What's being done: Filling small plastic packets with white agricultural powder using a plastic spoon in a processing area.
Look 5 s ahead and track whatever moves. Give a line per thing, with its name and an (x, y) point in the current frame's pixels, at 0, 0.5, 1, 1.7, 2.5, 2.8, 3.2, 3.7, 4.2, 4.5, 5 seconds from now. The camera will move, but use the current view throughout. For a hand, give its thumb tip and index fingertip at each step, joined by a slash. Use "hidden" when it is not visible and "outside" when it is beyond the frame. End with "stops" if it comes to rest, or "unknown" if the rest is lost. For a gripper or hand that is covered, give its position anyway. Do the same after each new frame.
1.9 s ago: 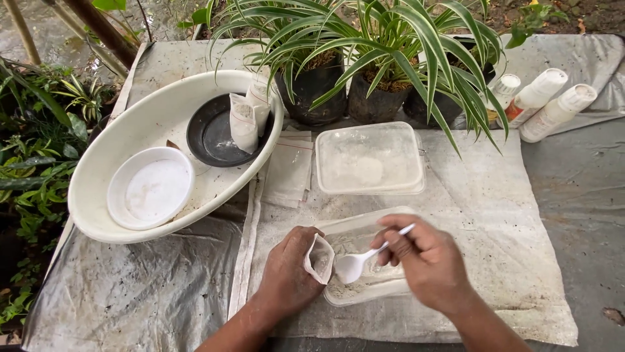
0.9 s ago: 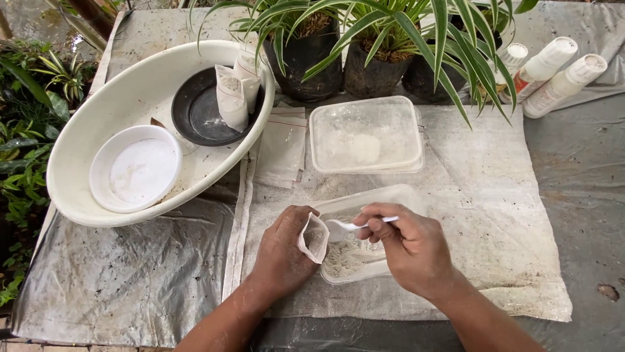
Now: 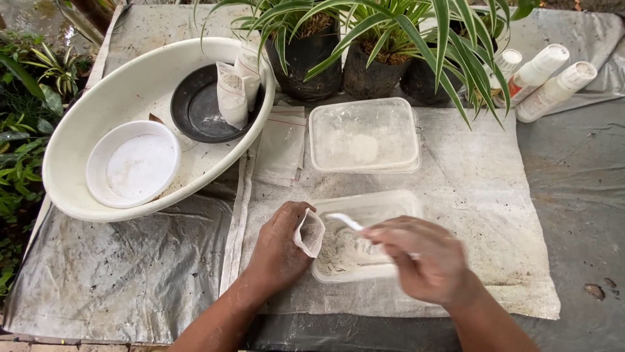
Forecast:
white plastic spoon: (359, 229) (444, 193) (436, 189) (437, 188) (437, 193) (437, 193) (498, 195) (431, 253) (331, 252) (333, 246) (348, 238)
small open plastic packet: (310, 234) (289, 229) (286, 231) (285, 233) (285, 233) (286, 232) (289, 230) (290, 229) (296, 237) stops
clear plastic tub of powder: (366, 237) (362, 226) (362, 230) (360, 233) (363, 232) (362, 235) (361, 227) (357, 223) (364, 237) stops
left hand: (312, 232)/(315, 214) (303, 225)/(290, 205) (298, 226)/(287, 207) (296, 226)/(287, 207) (297, 225)/(286, 207) (297, 223)/(287, 207) (300, 223)/(289, 207) (298, 220)/(291, 204) (302, 224)/(296, 211) stops
right hand: (383, 247)/(371, 237) (467, 176)/(462, 172) (451, 175)/(443, 176) (451, 176)/(444, 180) (455, 181)/(447, 185) (453, 181)/(446, 186) (550, 196)/(535, 200) (450, 322)/(453, 298) (351, 296)/(338, 286) (364, 286)/(343, 279) (357, 276)/(350, 262)

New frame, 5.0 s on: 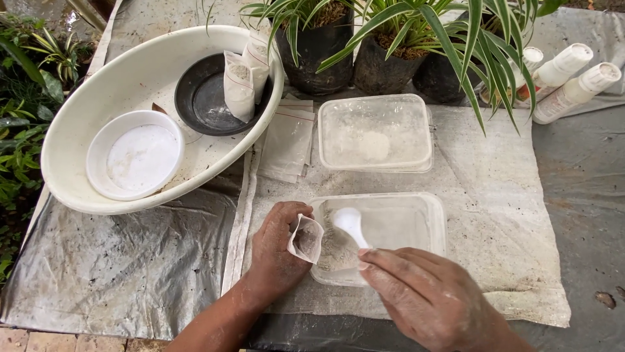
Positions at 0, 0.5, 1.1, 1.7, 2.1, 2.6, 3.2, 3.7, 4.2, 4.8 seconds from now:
white plastic spoon: (361, 242) (372, 233) (350, 241) (395, 247) (376, 254) (380, 248) (413, 242) (381, 251) (375, 247) (375, 238)
small open plastic packet: (306, 240) (307, 241) (309, 241) (315, 236) (315, 236) (314, 238) (313, 236) (315, 234) (317, 229) (317, 227)
left hand: (313, 226)/(308, 211) (319, 229)/(310, 215) (318, 227)/(312, 214) (319, 225)/(319, 211) (322, 227)/(319, 212) (320, 226)/(315, 210) (320, 228)/(316, 209) (320, 225)/(316, 206) (320, 223)/(318, 206) (318, 225)/(321, 207)
right hand: (369, 281)/(363, 266) (385, 274)/(383, 251) (367, 271)/(361, 252) (412, 250)/(406, 233) (390, 258)/(383, 241) (391, 257)/(390, 242) (420, 248)/(411, 230) (387, 250)/(381, 233) (377, 247)/(377, 225) (390, 231)/(384, 213)

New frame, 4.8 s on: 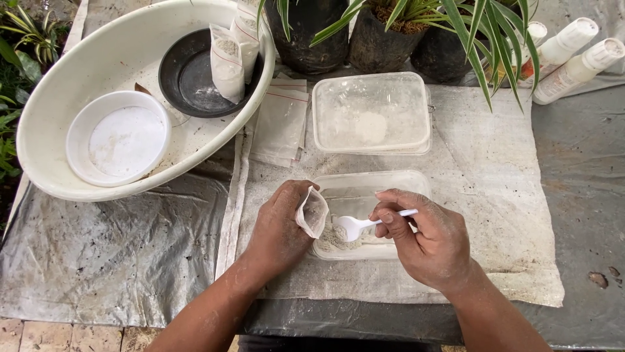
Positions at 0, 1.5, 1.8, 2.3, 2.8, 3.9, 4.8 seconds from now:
white plastic spoon: (372, 222) (369, 209) (369, 208) (404, 204) (402, 202) (389, 207) (376, 217)
left hand: (313, 210)/(316, 192) (321, 219)/(318, 191) stops
right hand: (387, 215)/(382, 196) (383, 198)/(381, 186) (383, 194)/(379, 183) (451, 191)/(447, 172) (435, 201)/(428, 189) (432, 204)/(424, 187) (390, 204)/(382, 195)

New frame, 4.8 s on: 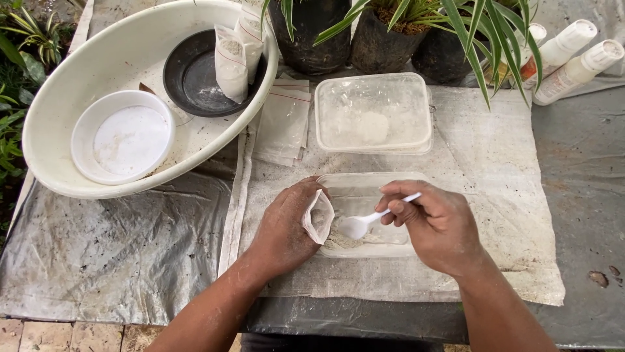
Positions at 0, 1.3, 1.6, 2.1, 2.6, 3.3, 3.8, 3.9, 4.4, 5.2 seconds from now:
white plastic spoon: (378, 215) (380, 198) (376, 203) (375, 208) (388, 205) (379, 219) (391, 208) (400, 204) (378, 222) (369, 210)
right hand: (392, 202)/(384, 193) (398, 188)/(391, 181) (394, 194)/(385, 185) (393, 194)/(385, 188) (406, 191)/(396, 184) (390, 197)/(380, 197) (417, 180)/(406, 173) (432, 172)/(420, 168) (405, 233)/(396, 229) (386, 192)/(379, 188)

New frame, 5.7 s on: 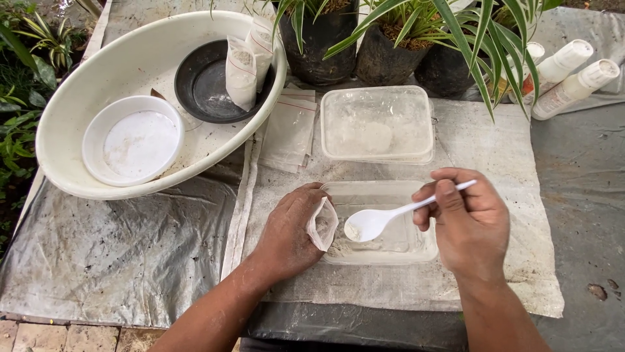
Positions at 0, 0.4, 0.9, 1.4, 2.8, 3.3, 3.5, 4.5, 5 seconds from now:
white plastic spoon: (405, 209) (357, 229) (372, 207) (371, 215) (371, 219) (403, 209) (416, 210) (369, 229) (393, 214)
right hand: (447, 184)/(436, 177) (389, 246)/(380, 233) (388, 198)/(385, 193) (389, 196)/(382, 189) (386, 204)/(380, 198) (441, 183)/(429, 174) (466, 191)/(457, 180) (382, 213)/(373, 202) (425, 192)/(414, 180)

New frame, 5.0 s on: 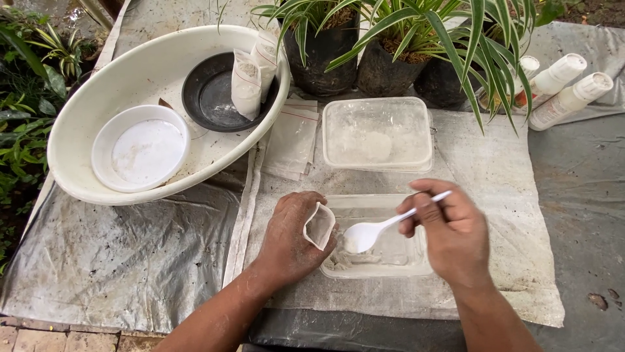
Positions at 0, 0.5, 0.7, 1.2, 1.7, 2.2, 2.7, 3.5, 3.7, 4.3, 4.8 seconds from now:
white plastic spoon: (393, 220) (356, 239) (407, 215) (366, 225) (390, 220) (354, 234) (371, 238) (391, 220) (354, 234) (370, 227) (403, 215)
left hand: (333, 228)/(320, 207) (330, 238)/(330, 218) (331, 236)/(327, 208) (330, 230)/(322, 210) (330, 227)/(321, 208) (330, 238)/(329, 214) (332, 236)/(327, 212) (335, 238)/(327, 213) (330, 239)/(329, 216) (330, 239)/(327, 210) (330, 232)/(323, 209)
right hand: (424, 199)/(413, 187) (385, 263)/(381, 249) (444, 213)/(435, 204) (380, 212)/(371, 209) (421, 197)/(409, 193) (388, 247)/(377, 240) (385, 220)/(376, 216) (427, 218)/(417, 206) (396, 246)/(382, 243) (387, 213)/(379, 209) (442, 191)/(431, 184)

